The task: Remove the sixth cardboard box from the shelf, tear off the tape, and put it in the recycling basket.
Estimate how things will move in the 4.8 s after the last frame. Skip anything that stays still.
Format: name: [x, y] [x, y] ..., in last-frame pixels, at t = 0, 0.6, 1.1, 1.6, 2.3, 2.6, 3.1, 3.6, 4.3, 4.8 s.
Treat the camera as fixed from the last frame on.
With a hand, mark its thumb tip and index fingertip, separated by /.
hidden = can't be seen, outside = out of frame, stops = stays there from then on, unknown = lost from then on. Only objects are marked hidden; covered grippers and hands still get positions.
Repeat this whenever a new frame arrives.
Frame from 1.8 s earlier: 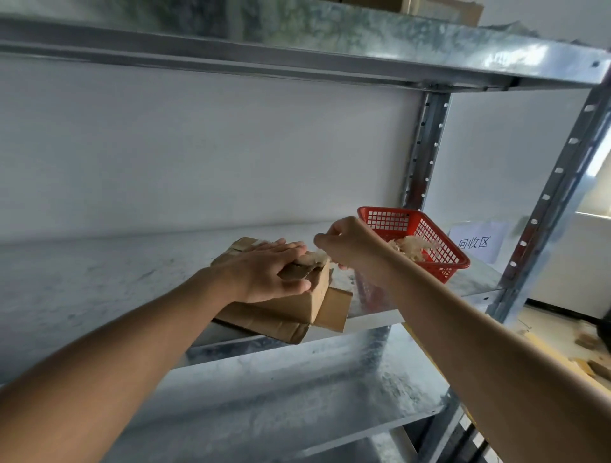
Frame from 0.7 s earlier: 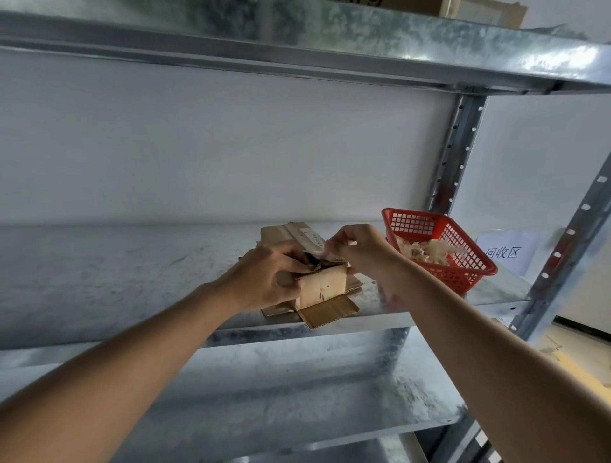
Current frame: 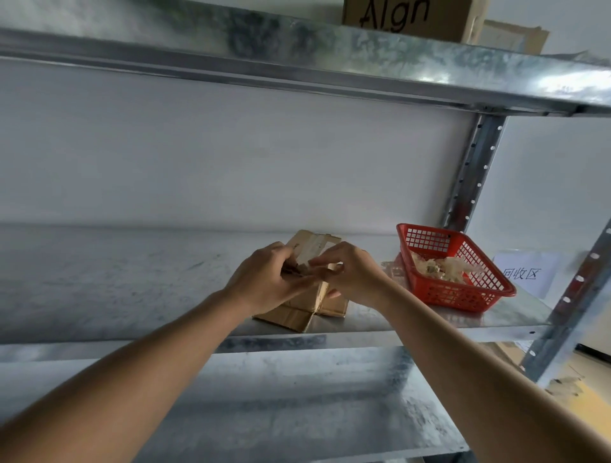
small brown cardboard box: [307, 279] [306, 278] [308, 282] [315, 279] [298, 281] [296, 281] [292, 280] [292, 278] [290, 277] [287, 267]
strip of clear packing tape: [311, 250] [312, 250] [312, 255] [322, 244] [334, 221] [320, 217] [331, 255] [325, 255] [343, 261] [339, 282]
left hand: [320, 281]/[296, 275] [307, 271]/[301, 273] [303, 273]/[297, 276] [321, 283]/[295, 275] [302, 257]/[302, 254] [300, 259]/[308, 252] [293, 257]/[302, 252] [293, 258]/[301, 255] [304, 253]/[302, 256] [333, 276]/[333, 247]
right hand: [312, 272]/[308, 263] [313, 264]/[313, 265] [318, 250]/[322, 256] [339, 221]/[338, 228] [363, 211]/[360, 195] [318, 224]/[324, 190] [337, 252]/[329, 254] [330, 253]/[329, 250] [349, 251]/[358, 258] [346, 289]/[344, 282]

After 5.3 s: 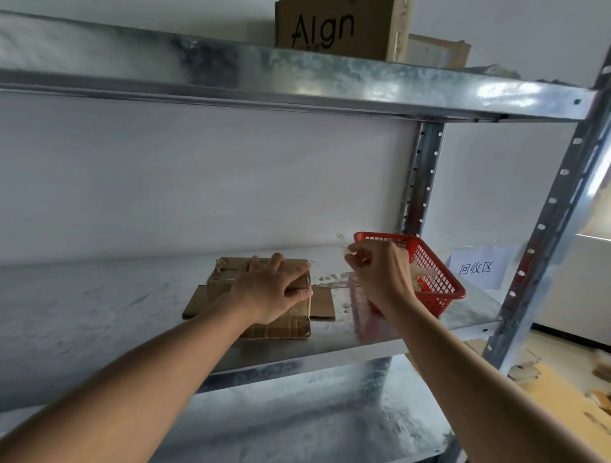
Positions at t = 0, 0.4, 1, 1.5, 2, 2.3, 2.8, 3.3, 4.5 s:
small brown cardboard box: [262, 296] [295, 298] [301, 299] stops
strip of clear packing tape: [345, 245] [378, 274] [381, 271] [381, 272] [380, 272] [376, 272] [375, 272] [377, 268] [374, 258]
red plastic basket: [412, 275] [412, 275] [410, 273] [407, 275] [407, 274] [403, 274] [403, 273] [403, 272] [390, 252]
left hand: [311, 292]/[308, 264] [346, 296]/[339, 267] [348, 295]/[339, 269] [349, 295]/[341, 267] [350, 294]/[341, 266] [350, 295]/[340, 268] [349, 295]/[340, 267] [349, 295]/[340, 267] [358, 291]/[364, 283]
right hand: [349, 255]/[349, 247] [384, 275]/[388, 286] [376, 274]/[384, 259] [383, 283]/[384, 276] [385, 266]/[379, 257] [373, 278]/[377, 267] [371, 286]/[376, 268] [375, 274]/[375, 261] [375, 255]/[378, 246]

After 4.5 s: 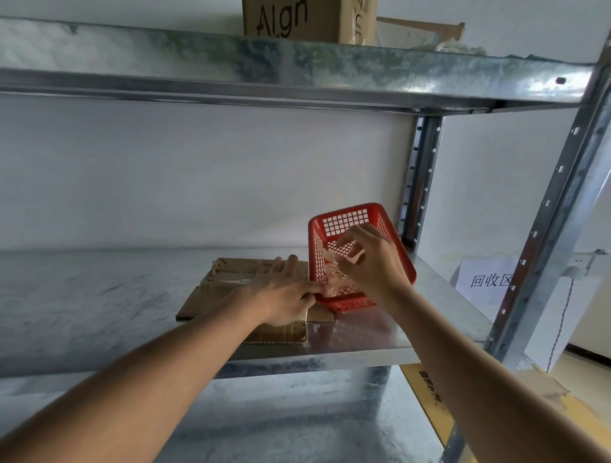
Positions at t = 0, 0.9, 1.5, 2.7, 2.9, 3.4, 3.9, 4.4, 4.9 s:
small brown cardboard box: [256, 299] [254, 298] [255, 299] [255, 297] [258, 302] [226, 305] [193, 297] [175, 293] [169, 293]
strip of clear packing tape: [334, 261] [339, 270] [340, 271] [336, 274] hidden hidden hidden hidden hidden
red plastic basket: [358, 256] [364, 274] stops
left hand: [316, 295]/[328, 287] [316, 295]/[328, 266] [317, 293]/[334, 276] [311, 296]/[305, 258] [293, 299]/[293, 283] [201, 271]/[206, 268] [143, 270]/[141, 274] [162, 322]/[141, 228] [150, 301]/[102, 237]
right hand: [336, 257]/[339, 248] [345, 263]/[340, 249] [350, 264]/[344, 264] [331, 259]/[329, 252] [301, 276]/[297, 265] [261, 279]/[266, 275] [248, 269]/[236, 272] [227, 324]/[206, 294] [217, 327]/[194, 259]

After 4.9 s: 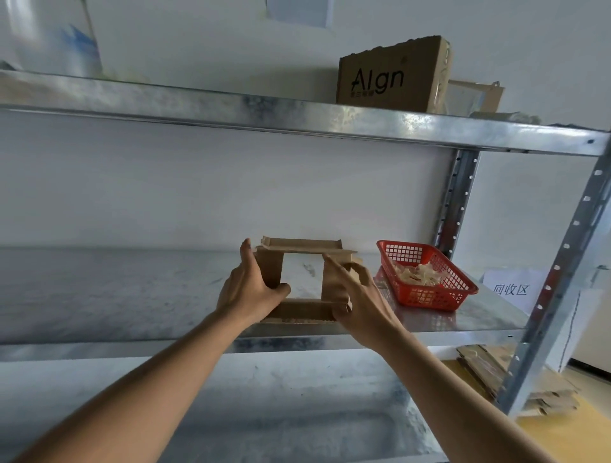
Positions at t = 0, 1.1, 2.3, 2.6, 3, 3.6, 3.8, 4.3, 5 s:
small brown cardboard box: [304, 280] [317, 294] [506, 457] outside outside outside [603, 421] [528, 385] [494, 394]
left hand: [288, 286]/[252, 237] [295, 284]/[261, 259] [489, 435]/[460, 382] outside/[603, 451] outside outside/[598, 379] [598, 377]/[577, 357] [547, 358]/[526, 344] [515, 380]/[503, 360]
right hand: [337, 307]/[327, 254] [387, 270]/[372, 247] outside outside outside outside outside [583, 363]/[575, 350] [536, 379]/[518, 362]

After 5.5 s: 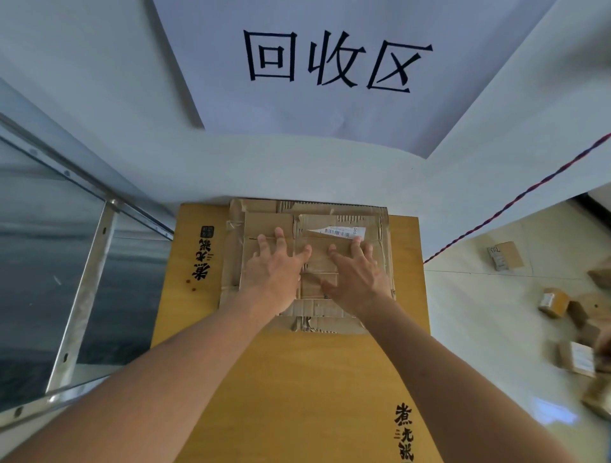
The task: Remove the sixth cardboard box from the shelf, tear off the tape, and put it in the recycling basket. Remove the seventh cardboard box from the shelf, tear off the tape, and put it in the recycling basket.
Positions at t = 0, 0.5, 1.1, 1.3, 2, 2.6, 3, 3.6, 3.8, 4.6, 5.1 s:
small brown cardboard box: [310, 258] [305, 250] [292, 239] [292, 239] [292, 239] hidden hidden hidden hidden hidden hidden
left hand: [294, 268]/[310, 238] [294, 263]/[303, 222] outside/[264, 332] unknown
right hand: [319, 279]/[332, 241] [332, 263]/[343, 234] outside/[359, 352] unknown

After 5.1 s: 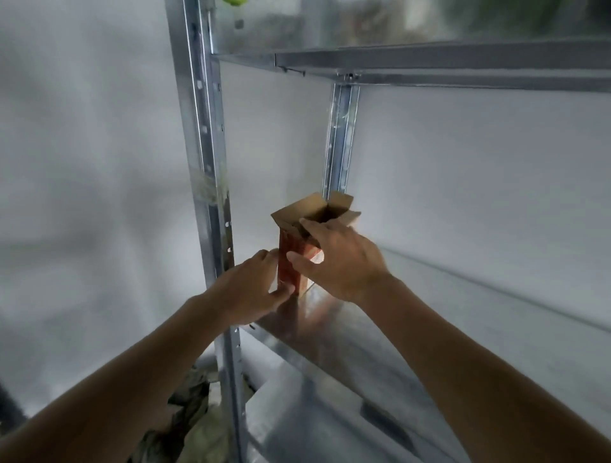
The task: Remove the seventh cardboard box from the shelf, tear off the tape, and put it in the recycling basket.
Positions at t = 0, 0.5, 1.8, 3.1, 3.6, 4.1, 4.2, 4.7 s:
orange cardboard box: [307, 246] [336, 263] outside outside outside outside outside outside
left hand: [297, 285]/[287, 262] [304, 267]/[315, 263] unknown
right hand: [291, 252]/[305, 220] [344, 244]/[342, 219] unknown

